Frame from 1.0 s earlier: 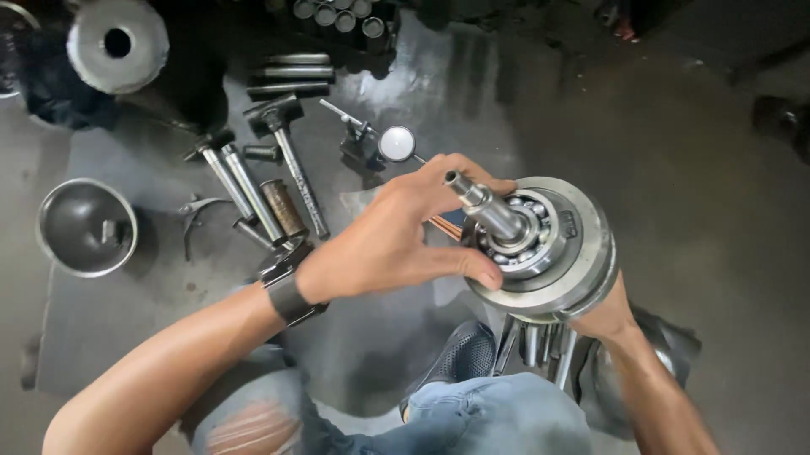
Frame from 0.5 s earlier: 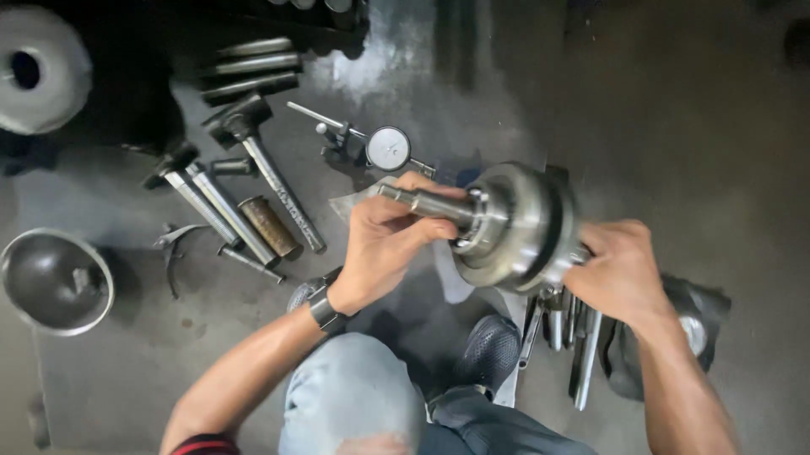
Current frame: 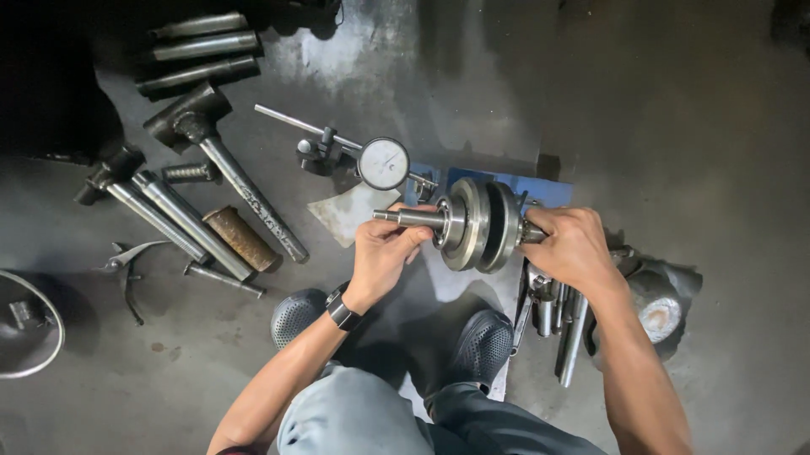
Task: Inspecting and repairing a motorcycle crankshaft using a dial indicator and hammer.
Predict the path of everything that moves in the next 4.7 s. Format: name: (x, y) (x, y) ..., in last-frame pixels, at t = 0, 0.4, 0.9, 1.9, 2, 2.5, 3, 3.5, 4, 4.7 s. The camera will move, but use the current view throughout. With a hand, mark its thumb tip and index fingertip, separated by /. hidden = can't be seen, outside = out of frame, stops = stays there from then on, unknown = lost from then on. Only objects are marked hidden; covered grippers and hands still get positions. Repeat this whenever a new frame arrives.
steel motorcycle crankshaft with connecting rod: (478, 225) (477, 216) (471, 213) (456, 211) stops
left hand: (429, 233)/(434, 214) (427, 225)/(431, 205) (421, 220)/(425, 201) (429, 236)/(407, 185) stops
right hand: (522, 242)/(528, 220) (522, 232)/(527, 215) (518, 232)/(521, 210) (528, 220)/(518, 216) (525, 226)/(520, 214) (527, 220)/(519, 213) (528, 217)/(518, 215) (540, 206)/(517, 211) (526, 220)/(517, 215) (531, 208)/(518, 224)

